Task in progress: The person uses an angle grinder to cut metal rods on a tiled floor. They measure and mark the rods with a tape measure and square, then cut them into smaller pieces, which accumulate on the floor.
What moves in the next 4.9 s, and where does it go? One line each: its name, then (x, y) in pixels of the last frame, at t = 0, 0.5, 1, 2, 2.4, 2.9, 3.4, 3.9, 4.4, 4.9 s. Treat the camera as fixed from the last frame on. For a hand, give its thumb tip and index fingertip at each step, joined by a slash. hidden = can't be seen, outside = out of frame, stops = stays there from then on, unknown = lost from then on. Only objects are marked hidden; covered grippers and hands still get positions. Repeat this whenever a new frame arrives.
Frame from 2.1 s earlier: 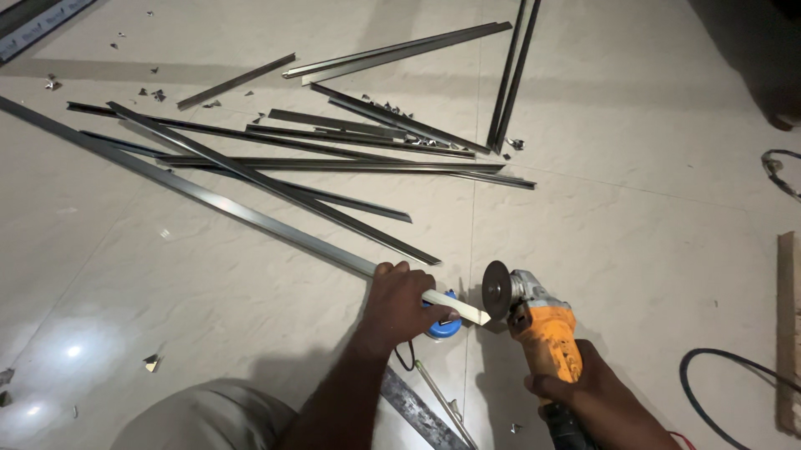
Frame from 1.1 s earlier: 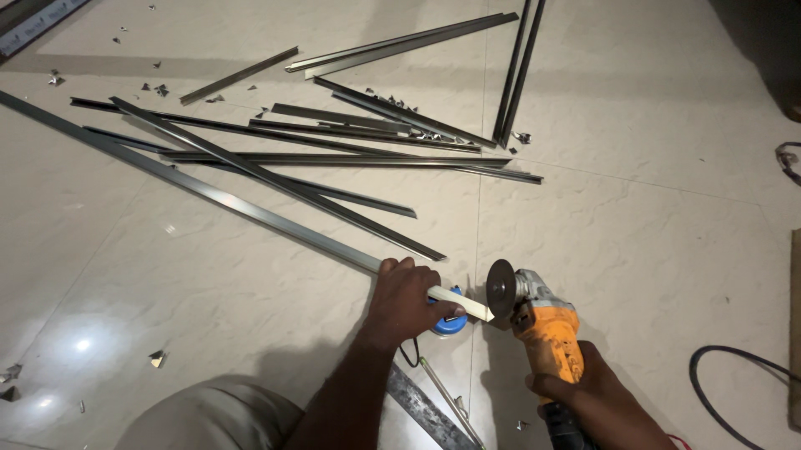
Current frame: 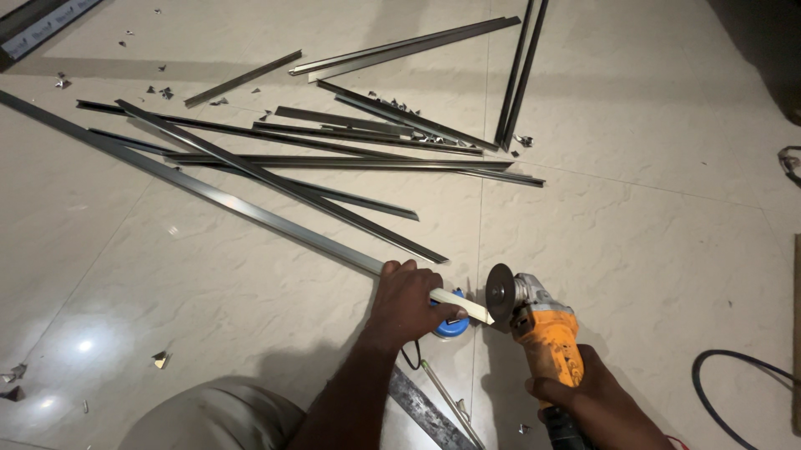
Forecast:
orange angle grinder: (548, 340) (548, 338) (559, 334) (554, 335) (554, 337) (555, 338) (556, 339) (555, 342) (556, 346) (554, 356)
right hand: (526, 379)/(554, 365) (528, 378)/(554, 360) (541, 377)/(568, 354) (539, 377)/(565, 358) (541, 384)/(566, 356) (539, 384)/(567, 360) (540, 385)/(565, 363) (539, 386)/(562, 364) (539, 392)/(562, 368) (545, 407)/(563, 377)

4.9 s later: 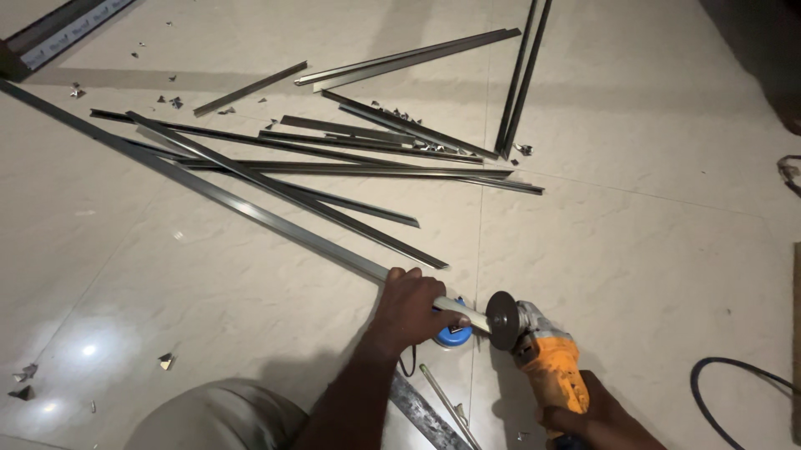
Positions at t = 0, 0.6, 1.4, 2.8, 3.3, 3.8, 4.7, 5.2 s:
orange angle grinder: (551, 364) (569, 374) (529, 352) (540, 364) (530, 359) (526, 362) stops
long silver-grey metal strip: (237, 205) (244, 207) (241, 202) (253, 193) (255, 193) (250, 192) stops
left hand: (463, 325)/(438, 308) (461, 331)/(444, 308) (432, 309)/(415, 293) (450, 295)/(423, 274) (443, 293)/(418, 277) (446, 297)/(420, 281) stops
right hand: (540, 415)/(560, 385) (566, 403)/(569, 385) (522, 376)/(513, 362) (539, 403)/(522, 369) (527, 394)/(513, 364) (523, 398)/(508, 366) stops

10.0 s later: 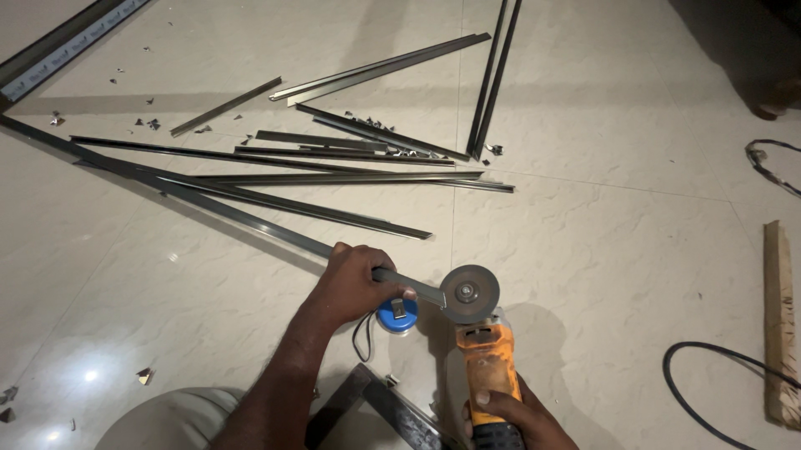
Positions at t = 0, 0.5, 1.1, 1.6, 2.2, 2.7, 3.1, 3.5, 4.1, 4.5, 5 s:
orange angle grinder: (488, 355) (487, 355) (485, 357) (482, 358) (480, 359) (478, 357) (476, 355) (482, 356) (519, 346) (519, 346) (565, 334)
long silver-grey metal strip: (210, 204) (210, 205) (208, 204) (209, 203) (211, 204) (208, 205) (205, 205) (203, 205) (199, 211) (194, 219) (182, 221)
left hand: (412, 301)/(390, 285) (412, 301)/(391, 288) (411, 301)/(390, 284) (412, 300)/(391, 284) (413, 301)/(392, 287) (411, 304)/(392, 287) (406, 303)/(392, 287) (402, 304)/(391, 286) (388, 296)/(385, 282) (402, 300)/(400, 278) (551, 446)/(581, 412)
right hand: (478, 389)/(478, 364) (476, 386)/(479, 360) (474, 393)/(478, 360) (473, 392)/(475, 363) (470, 391)/(471, 358) (473, 389)/(470, 367) (472, 386)/(468, 364) (475, 387)/(470, 364) (510, 370)/(503, 371) (516, 367)/(500, 370) (570, 348)/(547, 343)

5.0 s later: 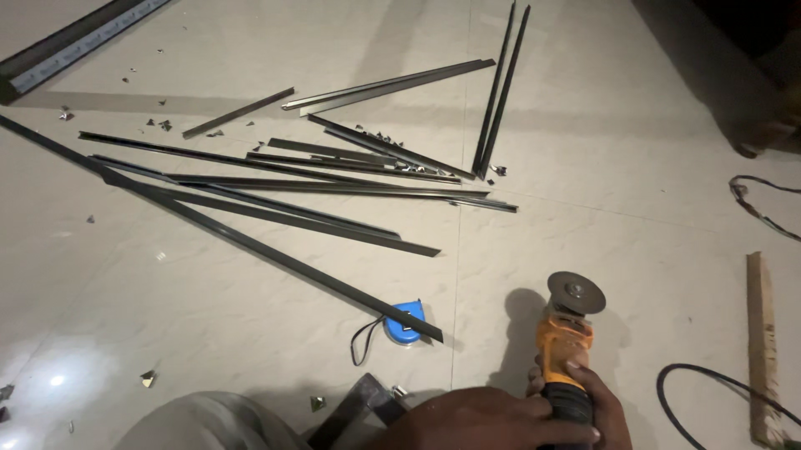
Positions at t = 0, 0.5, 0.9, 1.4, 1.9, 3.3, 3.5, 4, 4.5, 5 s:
orange angle grinder: (564, 352) (561, 354) (568, 340) (573, 344) (572, 352) (561, 336) stops
long silver-grey metal strip: (213, 226) (213, 226) (209, 224) (218, 221) (218, 208) (191, 260) (201, 251) (297, 93) (614, 261) (524, 329)
left hand: outside/(597, 423) (540, 446)/(574, 415) (379, 310)/(373, 270) (404, 297)/(371, 302) (414, 276)/(377, 287) (445, 321)/(417, 343) (462, 323)/(438, 330) (368, 154)/(357, 171) (497, 303)/(472, 309) (475, 328)/(465, 306)
right hand: (569, 366)/(545, 360) (565, 365)/(540, 363) (576, 347)/(547, 350) (578, 348)/(552, 349) (545, 365)/(571, 390) (449, 359)/(451, 321) (459, 366)/(456, 338) (517, 367)/(517, 322) outside/(795, 245) (654, 349)/(638, 361)

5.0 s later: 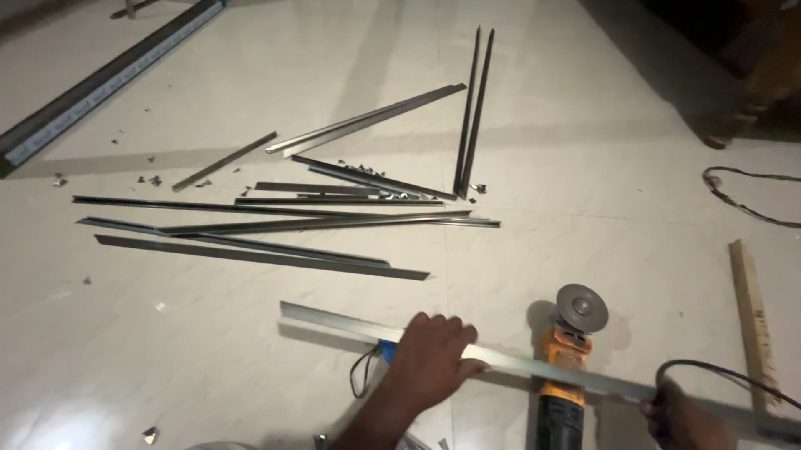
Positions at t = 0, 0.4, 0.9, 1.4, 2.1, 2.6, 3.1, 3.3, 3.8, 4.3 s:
long silver-grey metal strip: (532, 368) (507, 368) (463, 347) (487, 362) (486, 362) (489, 372) stops
dark grey metal strip with mitred ends: (259, 257) (259, 257) (255, 251) (281, 257) (288, 255) (362, 238) (397, 284) (369, 260) (445, 346) (476, 355)
left hand: (482, 370)/(468, 348) (477, 367)/(468, 352) (457, 348)/(454, 349) (468, 370)/(462, 364) (459, 364)/(462, 359) (448, 328)/(424, 283) (343, 249)/(352, 240) (350, 233)/(355, 211) (490, 364)/(497, 349) (468, 363)/(482, 347)
right hand: (670, 367)/(656, 380) (645, 369)/(661, 382) (407, 270)/(408, 258) (435, 269)/(429, 277) (448, 264)/(443, 274) (595, 318)/(580, 324) (603, 346)/(600, 353) (561, 370)/(568, 369) (603, 398)/(601, 351) (604, 399)/(590, 364)

